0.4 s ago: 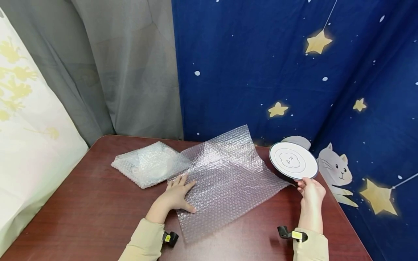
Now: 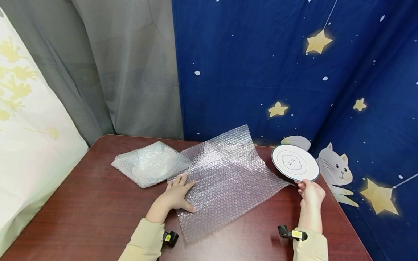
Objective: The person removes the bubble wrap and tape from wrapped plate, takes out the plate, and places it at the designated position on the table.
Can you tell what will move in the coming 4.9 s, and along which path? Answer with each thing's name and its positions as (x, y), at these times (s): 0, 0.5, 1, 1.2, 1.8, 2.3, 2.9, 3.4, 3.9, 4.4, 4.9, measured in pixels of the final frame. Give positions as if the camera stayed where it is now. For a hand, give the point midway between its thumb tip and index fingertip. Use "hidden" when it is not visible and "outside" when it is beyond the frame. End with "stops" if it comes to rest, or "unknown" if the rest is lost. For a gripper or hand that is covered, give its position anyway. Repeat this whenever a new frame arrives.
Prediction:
right hand: (300, 180) (300, 182) (299, 182) (299, 182) (298, 181) (297, 182) (296, 182) (303, 183) (309, 183) (297, 172) (278, 166)

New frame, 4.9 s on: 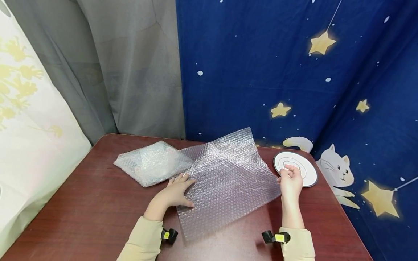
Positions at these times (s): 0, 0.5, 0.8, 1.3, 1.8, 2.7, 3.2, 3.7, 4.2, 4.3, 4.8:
left hand: (191, 193) (189, 186) (186, 179) (175, 170) (156, 168) (117, 164) (114, 167) (119, 170) (122, 173) (123, 173) (132, 176)
right hand: (280, 169) (255, 168) (242, 170) (225, 173) (206, 177) (177, 179) (165, 182) (160, 183) stops

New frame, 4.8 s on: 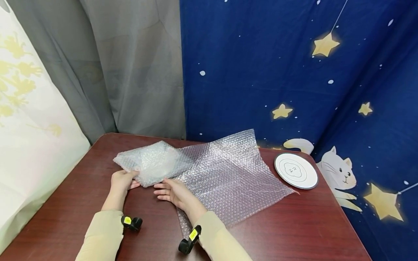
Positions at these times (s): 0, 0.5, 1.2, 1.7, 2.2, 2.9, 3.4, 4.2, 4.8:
bubble-wrapped plate: (154, 164) (151, 165) (143, 168) (139, 169) (136, 169) (133, 166) (133, 164) (144, 157) (161, 159)
left hand: (133, 174) (132, 176) (128, 179) (124, 180) (121, 182) (115, 182) (116, 180) (127, 173) (144, 174)
right hand: (158, 181) (158, 181) (157, 182) (155, 183) (154, 181) (150, 175) (152, 174) (164, 169) (180, 171)

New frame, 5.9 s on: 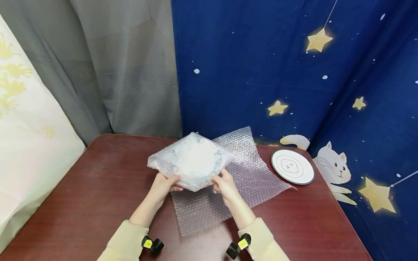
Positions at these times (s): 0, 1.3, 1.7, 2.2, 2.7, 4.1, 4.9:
bubble-wrapped plate: (193, 162) (206, 171) stops
left hand: (176, 176) (189, 185) (188, 186) (188, 184) (187, 183) (186, 180) (185, 179)
right hand: (208, 177) (219, 187) (219, 188) (219, 188) (217, 187) (219, 191) (212, 177)

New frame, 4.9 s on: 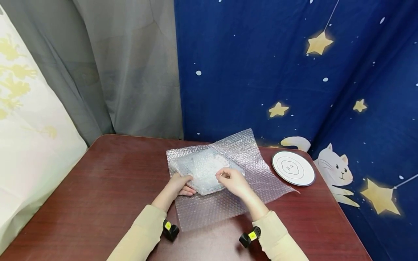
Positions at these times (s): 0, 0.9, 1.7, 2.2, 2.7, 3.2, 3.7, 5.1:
right hand: (213, 178) (196, 176) (197, 181) (196, 183) (197, 184) (198, 184) (198, 182) (205, 172)

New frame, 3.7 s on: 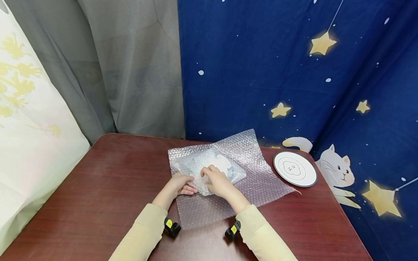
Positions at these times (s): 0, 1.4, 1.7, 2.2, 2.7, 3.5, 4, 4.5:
right hand: (199, 181) (207, 171) (209, 169) (210, 170) (221, 172) (222, 176) (226, 175) (230, 174)

